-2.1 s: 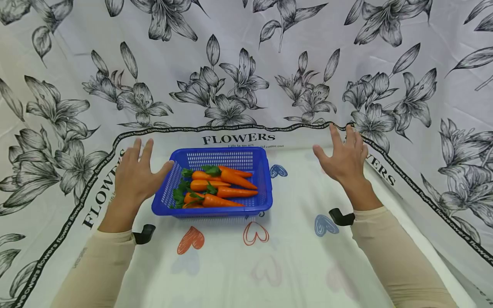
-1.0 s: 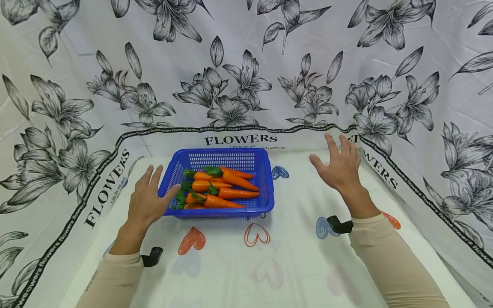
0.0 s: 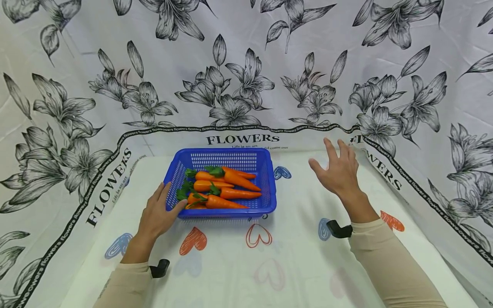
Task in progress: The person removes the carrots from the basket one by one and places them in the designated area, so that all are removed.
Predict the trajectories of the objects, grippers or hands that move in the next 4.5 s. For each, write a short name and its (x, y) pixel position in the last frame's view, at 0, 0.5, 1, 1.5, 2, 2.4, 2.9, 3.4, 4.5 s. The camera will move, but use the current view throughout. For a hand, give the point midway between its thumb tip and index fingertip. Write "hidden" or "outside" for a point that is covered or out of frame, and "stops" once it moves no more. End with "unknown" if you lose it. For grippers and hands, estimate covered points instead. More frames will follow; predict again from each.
right hand: (314, 149) (312, 151) (310, 150) (307, 144) (289, 142) (267, 139) (244, 141) (228, 149) (225, 176)

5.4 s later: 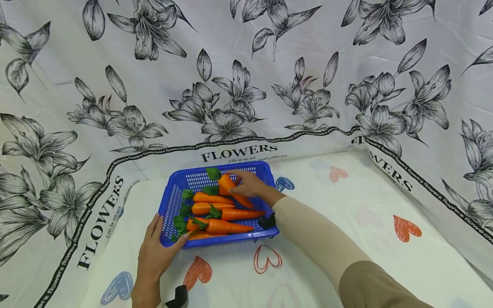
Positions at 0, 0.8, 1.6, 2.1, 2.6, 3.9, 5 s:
orange carrot with bushy green top: (232, 189) (234, 168) (264, 160) (278, 157) (285, 155) (285, 175) (284, 184)
right hand: (221, 183) (224, 156) (256, 146) (273, 143) (279, 143) (278, 166) (278, 176)

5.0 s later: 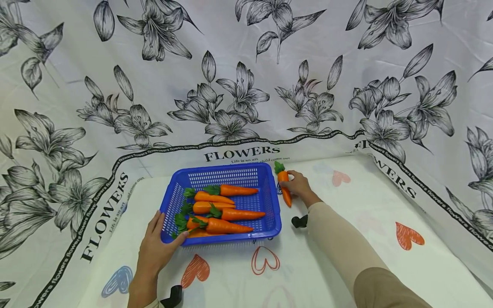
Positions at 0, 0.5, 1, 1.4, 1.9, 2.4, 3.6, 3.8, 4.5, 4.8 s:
right hand: (280, 178) (280, 177) (286, 169) (290, 159) (295, 153) (301, 153) (281, 151) (272, 150) (240, 157) (232, 161)

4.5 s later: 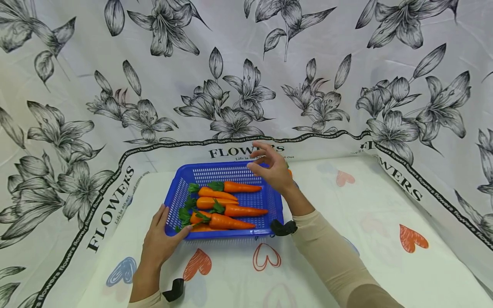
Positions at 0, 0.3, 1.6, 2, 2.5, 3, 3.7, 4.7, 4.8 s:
right hand: (245, 154) (237, 158) (220, 181) (223, 189) (224, 198) (226, 207) (229, 213) (229, 207) (227, 206)

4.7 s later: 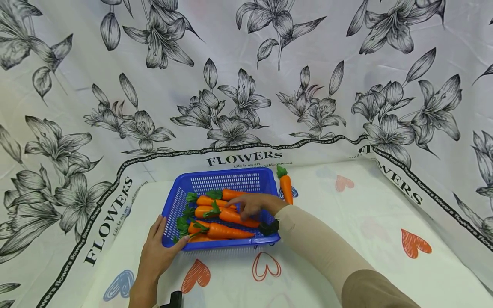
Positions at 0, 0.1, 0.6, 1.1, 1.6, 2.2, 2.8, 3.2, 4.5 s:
orange carrot with spread green leaves: (236, 218) (235, 217) (227, 206) (228, 187) (233, 183) (247, 181) (259, 177) (270, 173) (298, 165)
right hand: (227, 215) (225, 213) (217, 201) (220, 181) (228, 173) (245, 172) (258, 167) (269, 163) (297, 157)

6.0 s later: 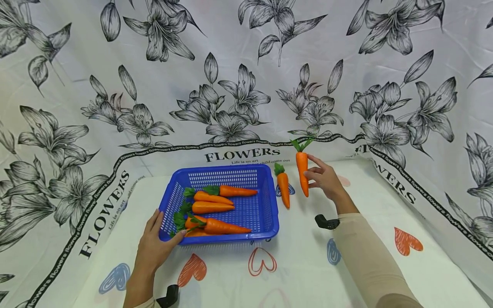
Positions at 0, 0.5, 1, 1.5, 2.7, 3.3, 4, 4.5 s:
orange carrot with spread green leaves: (303, 171) (303, 176) (303, 180) (303, 185) stops
right hand: (301, 164) (302, 170) (301, 175) (300, 181) (299, 185) (304, 182) (310, 163) (310, 152)

